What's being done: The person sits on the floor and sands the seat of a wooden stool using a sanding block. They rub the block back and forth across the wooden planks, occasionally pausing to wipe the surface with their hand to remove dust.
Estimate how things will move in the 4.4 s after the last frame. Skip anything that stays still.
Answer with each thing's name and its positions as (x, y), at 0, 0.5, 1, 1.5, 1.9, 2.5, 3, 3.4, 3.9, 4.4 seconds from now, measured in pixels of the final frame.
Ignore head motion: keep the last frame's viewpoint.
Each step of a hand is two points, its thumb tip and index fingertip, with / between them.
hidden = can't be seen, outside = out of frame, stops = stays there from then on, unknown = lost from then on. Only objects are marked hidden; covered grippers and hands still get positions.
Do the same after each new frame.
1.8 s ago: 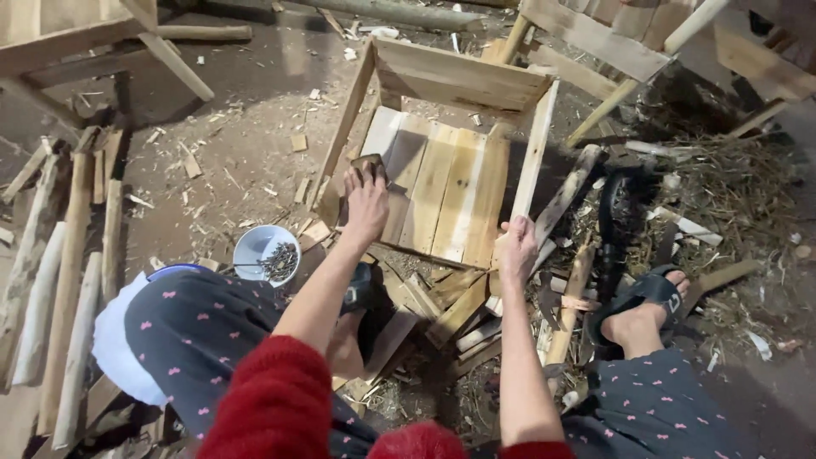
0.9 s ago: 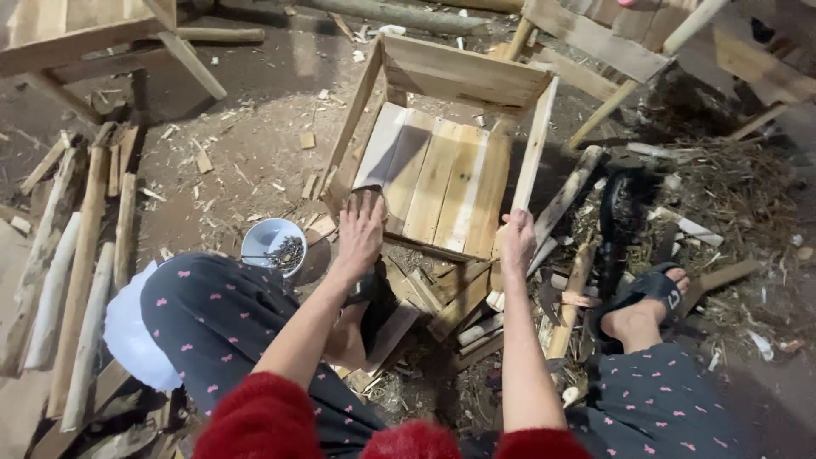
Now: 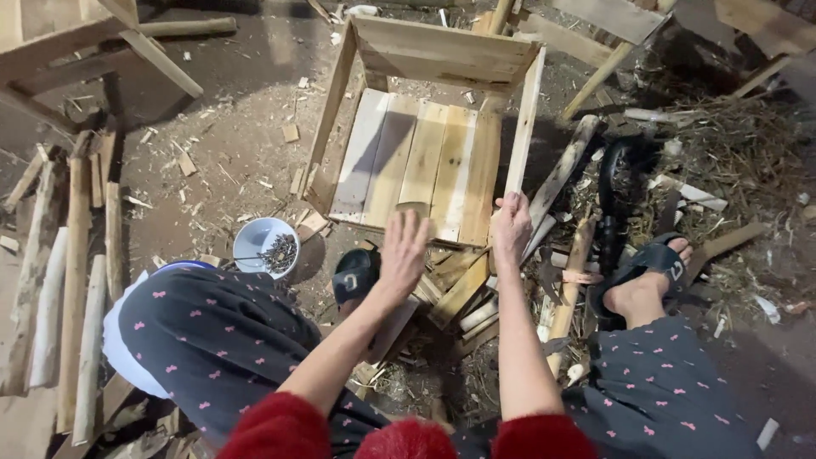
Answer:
small brown sandpaper piece: (413, 218) (449, 223) stops
left hand: (414, 244)/(427, 218) (448, 255)/(452, 213) (380, 233)/(354, 210) (403, 244)/(386, 214) (446, 234)/(445, 202) (328, 190)/(309, 179) (327, 193)/(311, 184) (324, 195)/(309, 185) (319, 199)/(309, 188) (411, 240)/(400, 209)

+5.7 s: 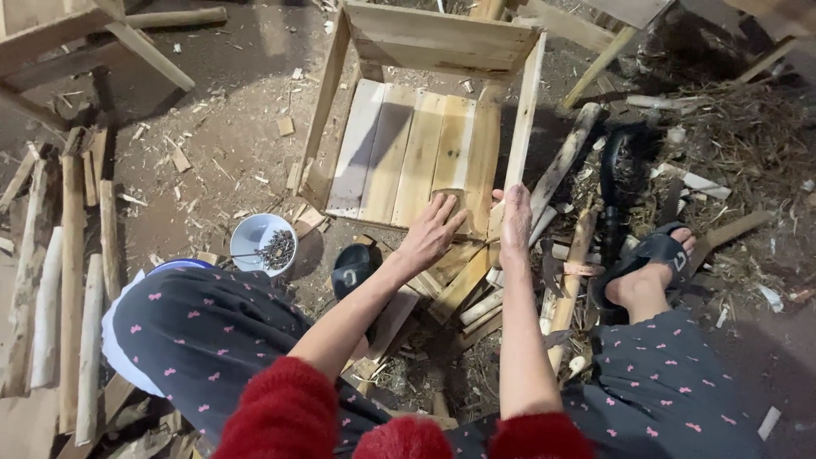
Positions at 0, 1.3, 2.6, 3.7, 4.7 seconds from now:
small brown sandpaper piece: (449, 208) (487, 115) (491, 151) (472, 201) (480, 204)
left hand: (453, 233)/(467, 210) (500, 140)/(505, 121) (498, 175)/(505, 159) (476, 230)/(487, 208) (479, 229)/(493, 206)

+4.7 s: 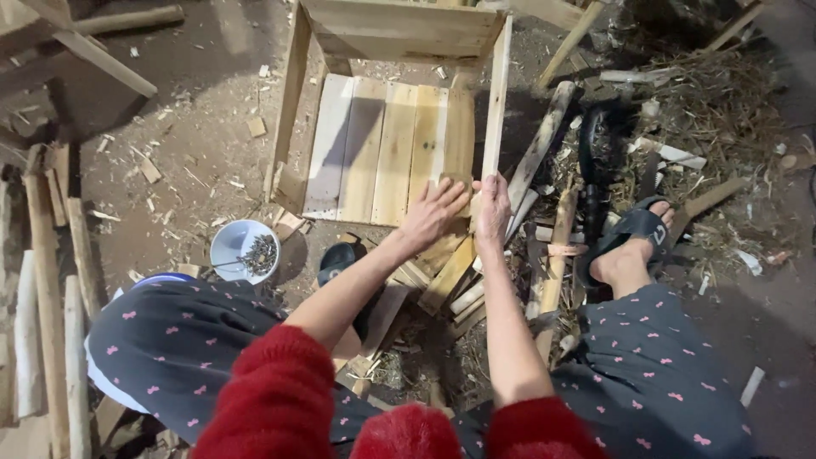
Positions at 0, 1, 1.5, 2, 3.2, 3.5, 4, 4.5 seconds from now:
small brown sandpaper piece: (455, 191) (441, 200) (433, 212) (424, 209) (412, 164) (412, 165) (411, 169) (414, 122)
left hand: (457, 217)/(469, 193) (441, 226)/(451, 201) (431, 238)/(440, 213) (425, 234)/(436, 211) (419, 192)/(421, 166) (424, 224)/(417, 171) (422, 209)/(418, 172) (435, 146)/(430, 120)

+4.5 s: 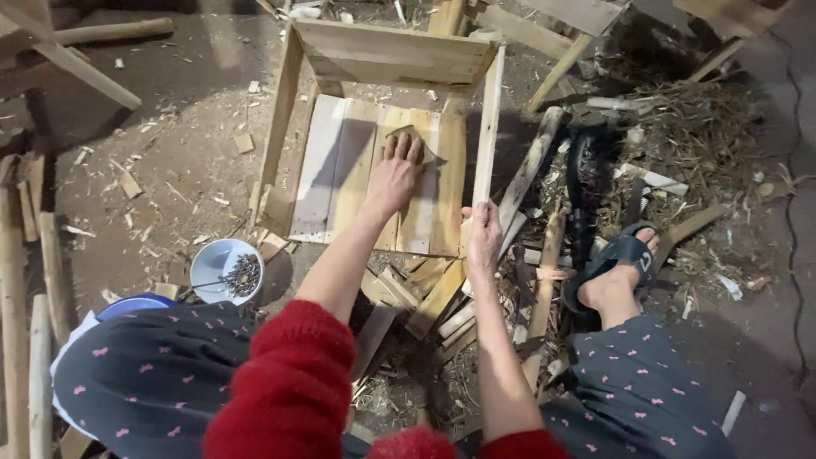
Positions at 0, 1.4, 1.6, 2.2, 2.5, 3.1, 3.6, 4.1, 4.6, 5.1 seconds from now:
small brown sandpaper piece: (408, 145) (407, 126) (404, 146) (403, 142) (392, 179) (382, 235) (370, 226) (373, 233) (388, 235) (402, 236)
left hand: (428, 169)/(423, 144) (421, 144)/(423, 125) (416, 166)/(419, 143) (412, 156)/(413, 138) (398, 202)/(403, 176) (389, 263)/(394, 234) (363, 257)/(381, 232) (368, 256)/(380, 231) (383, 253)/(392, 232) (400, 249)/(405, 235)

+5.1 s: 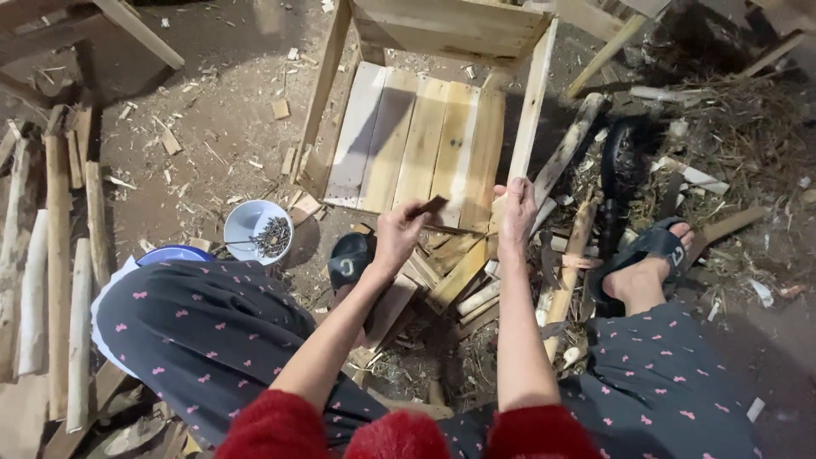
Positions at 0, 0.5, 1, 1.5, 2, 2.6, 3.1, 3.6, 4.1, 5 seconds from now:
small brown sandpaper piece: (428, 208) (426, 229) (424, 216) (446, 214) (446, 209) (455, 209) (456, 214) (440, 210) (342, 180) (343, 185)
left hand: (425, 221)/(431, 206) (415, 202)/(437, 202) (421, 228)/(431, 203) (450, 238)/(458, 212) (450, 228)/(457, 206) (455, 222)/(463, 203) (459, 233)/(467, 213) (434, 229)/(446, 207) (348, 202)/(354, 172) (370, 239)/(397, 207)

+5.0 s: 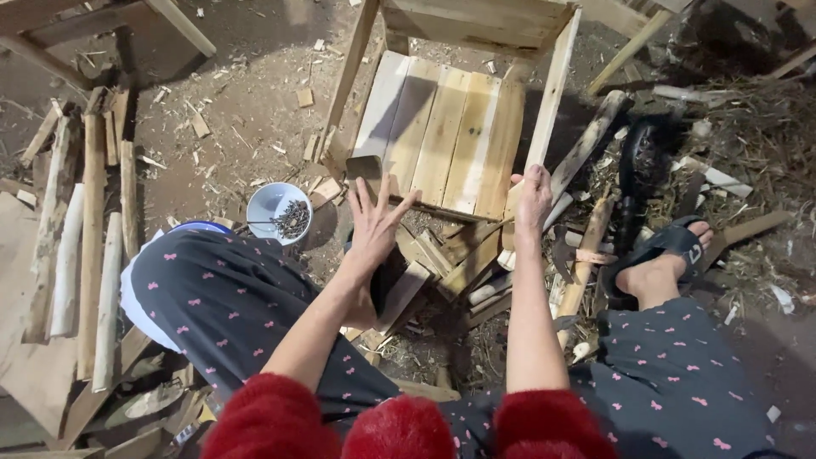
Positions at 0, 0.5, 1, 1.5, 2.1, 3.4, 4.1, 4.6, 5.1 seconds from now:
small brown sandpaper piece: (363, 170) (365, 171) (364, 173) (362, 180) (369, 172) (373, 113) (380, 82) (374, 84) (377, 131)
left hand: (386, 224)/(414, 193) (402, 214)/(402, 208) (409, 201)/(406, 198) (402, 199)/(401, 197) (414, 189)/(404, 189) (373, 127)/(375, 108) (376, 99)/(383, 78) (377, 103)/(380, 77) (375, 142)/(378, 123)

